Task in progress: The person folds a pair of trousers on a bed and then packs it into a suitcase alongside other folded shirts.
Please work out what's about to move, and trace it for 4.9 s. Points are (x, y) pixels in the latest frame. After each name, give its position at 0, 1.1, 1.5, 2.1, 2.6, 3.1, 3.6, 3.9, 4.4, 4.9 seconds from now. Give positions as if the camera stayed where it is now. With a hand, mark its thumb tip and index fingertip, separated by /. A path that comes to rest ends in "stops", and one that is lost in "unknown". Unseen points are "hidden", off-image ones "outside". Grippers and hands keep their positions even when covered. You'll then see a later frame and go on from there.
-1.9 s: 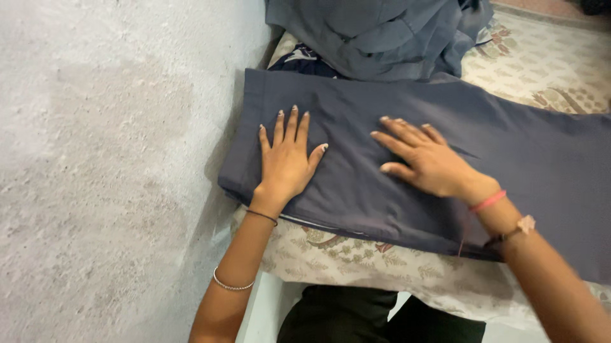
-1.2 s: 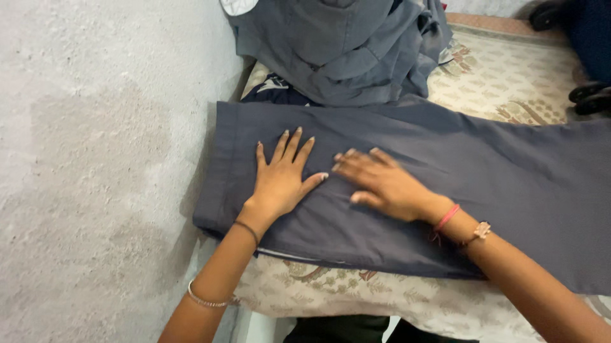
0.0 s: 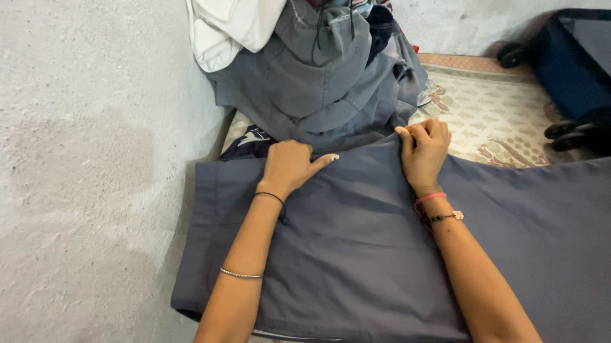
dark blue-grey trousers: (401, 243) (396, 242) (402, 255) (437, 236) (419, 236) stops
left hand: (333, 157)/(302, 161) (321, 159)/(292, 158) (320, 163)/(292, 162) (374, 203)/(368, 186) (383, 223)/(381, 181) (417, 233)/(416, 204) (478, 186)/(475, 170) (485, 193)/(482, 165) (507, 205)/(505, 174) (555, 252)/(569, 217)
right hand: (396, 128)/(405, 134) (392, 130)/(396, 129) (347, 233)/(333, 203) (384, 244)/(372, 209) (431, 269)/(418, 226) (480, 210)/(485, 178) (509, 191)/(532, 167) (490, 228)/(497, 191) (528, 244)/(533, 205) outside

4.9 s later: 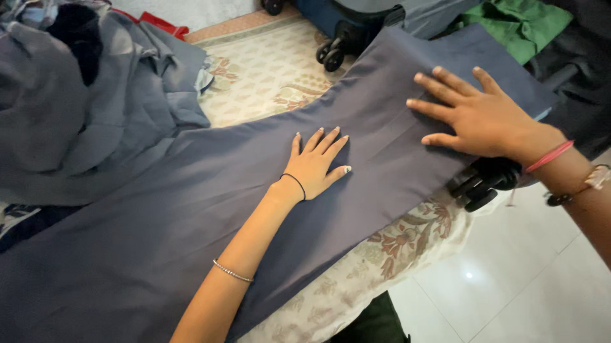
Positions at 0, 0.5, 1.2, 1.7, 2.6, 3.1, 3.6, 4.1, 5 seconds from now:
dark blue-grey trousers: (296, 200) (296, 200) (310, 195) (311, 187) (239, 217) (228, 234) (229, 233) (204, 243) (170, 275)
left hand: (348, 171)/(345, 137) (464, 109)/(452, 89) (466, 109)/(458, 96) (482, 89)/(470, 74) (257, 136)/(224, 88) (221, 171)/(217, 138) (100, 249)/(92, 205) outside outside
right hand: (426, 142)/(408, 100) (449, 110)/(433, 98) (490, 88)/(502, 93) (513, 44)/(518, 38) (274, 172)/(269, 158) (246, 261)/(233, 236) outside outside outside

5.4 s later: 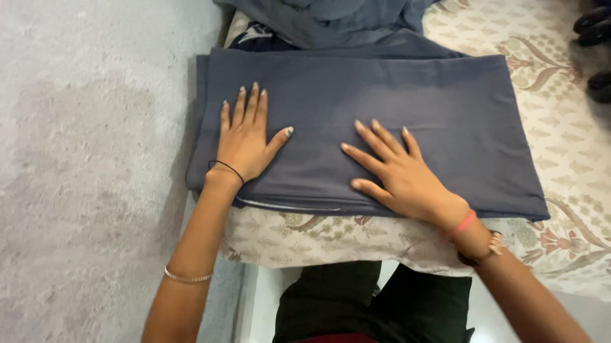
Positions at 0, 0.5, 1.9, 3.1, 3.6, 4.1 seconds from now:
dark blue-grey trousers: (363, 133) (363, 133) (456, 102) (426, 121) stops
left hand: (291, 132)/(264, 92) (308, 100)/(294, 73) (380, 23)/outside (432, 119)/(433, 99) (438, 98)/(444, 65) (421, 77)/(419, 57)
right hand: (355, 182)/(344, 142) (414, 149)/(404, 118) outside (523, 137)/(539, 99) (468, 105)/(466, 75) (500, 70)/(507, 52)

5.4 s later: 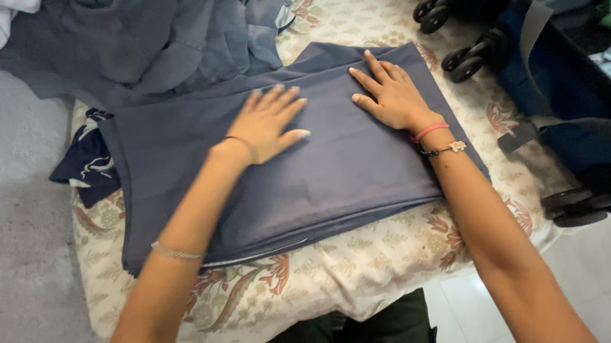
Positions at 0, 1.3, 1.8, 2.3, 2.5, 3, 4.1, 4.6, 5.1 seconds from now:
left hand: (302, 135)/(300, 100) (284, 164)/(265, 117) (318, 120)/(294, 82) (352, 94)/(334, 63) (350, 93)/(327, 60) (375, 141)/(374, 104) (325, 206)/(327, 162) (249, 171)/(235, 130) (205, 178)/(168, 137)
right hand: (356, 99)/(353, 69) (265, 156)/(255, 127) (362, 98)/(366, 67) (373, 92)/(377, 63) (385, 84)/(400, 54) (391, 156)/(392, 114) (377, 195)/(369, 155) (275, 217)/(257, 180) (236, 243)/(213, 206)

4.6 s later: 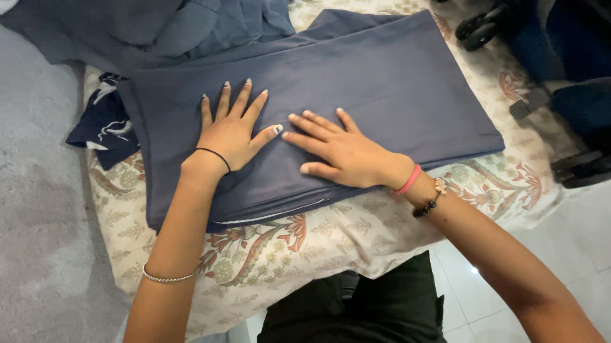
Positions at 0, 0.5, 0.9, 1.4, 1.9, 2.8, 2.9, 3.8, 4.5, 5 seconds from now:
dark blue-grey trousers: (305, 119) (305, 119) (305, 119) (307, 113) (340, 109) (360, 108) (364, 108) (361, 94) (356, 100) (356, 100)
left hand: (278, 129)/(264, 92) (236, 136)/(202, 95) (158, 145)/(124, 143) (162, 159)/(135, 126) (210, 72)/(178, 5) (341, 89)/(339, 78) (345, 103)/(349, 93) (344, 154)/(337, 114) (344, 155)/(337, 116) (369, 121)/(335, 67)
right hand: (306, 168)/(289, 135) (272, 189)/(249, 156) (246, 176)/(226, 143) (243, 168)/(225, 137) (266, 92)/(254, 61) (380, 97)/(373, 82) (370, 82)/(364, 63) (250, 39)/(256, 32) (315, 98)/(301, 72) (433, 98)/(458, 77)

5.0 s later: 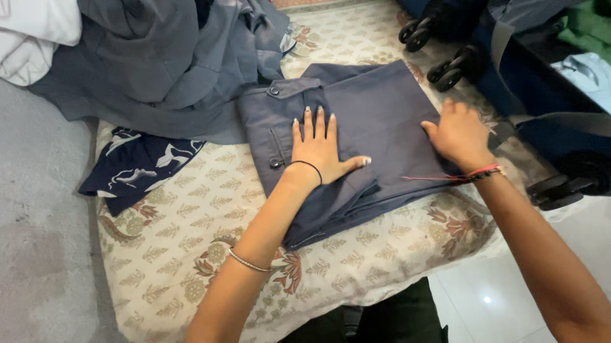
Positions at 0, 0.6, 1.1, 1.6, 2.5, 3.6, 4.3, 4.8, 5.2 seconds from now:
dark blue-grey trousers: (348, 148) (356, 142) (310, 153) (305, 155) stops
left hand: (365, 159)/(326, 112) (370, 167)/(329, 117) (325, 167)/(325, 137) (247, 119)/(240, 132) (303, 119)/(301, 88) (306, 116)/(294, 87) (311, 118)/(294, 84) (289, 103)/(264, 74) (281, 104)/(263, 80)
right hand: (423, 127)/(444, 105) (411, 87)/(391, 60) (303, 133)/(282, 98) (264, 184)/(254, 146) (309, 179)/(307, 145) (307, 233)/(290, 196) (304, 234)/(286, 206) (293, 184)/(282, 153) (283, 109)/(283, 81)

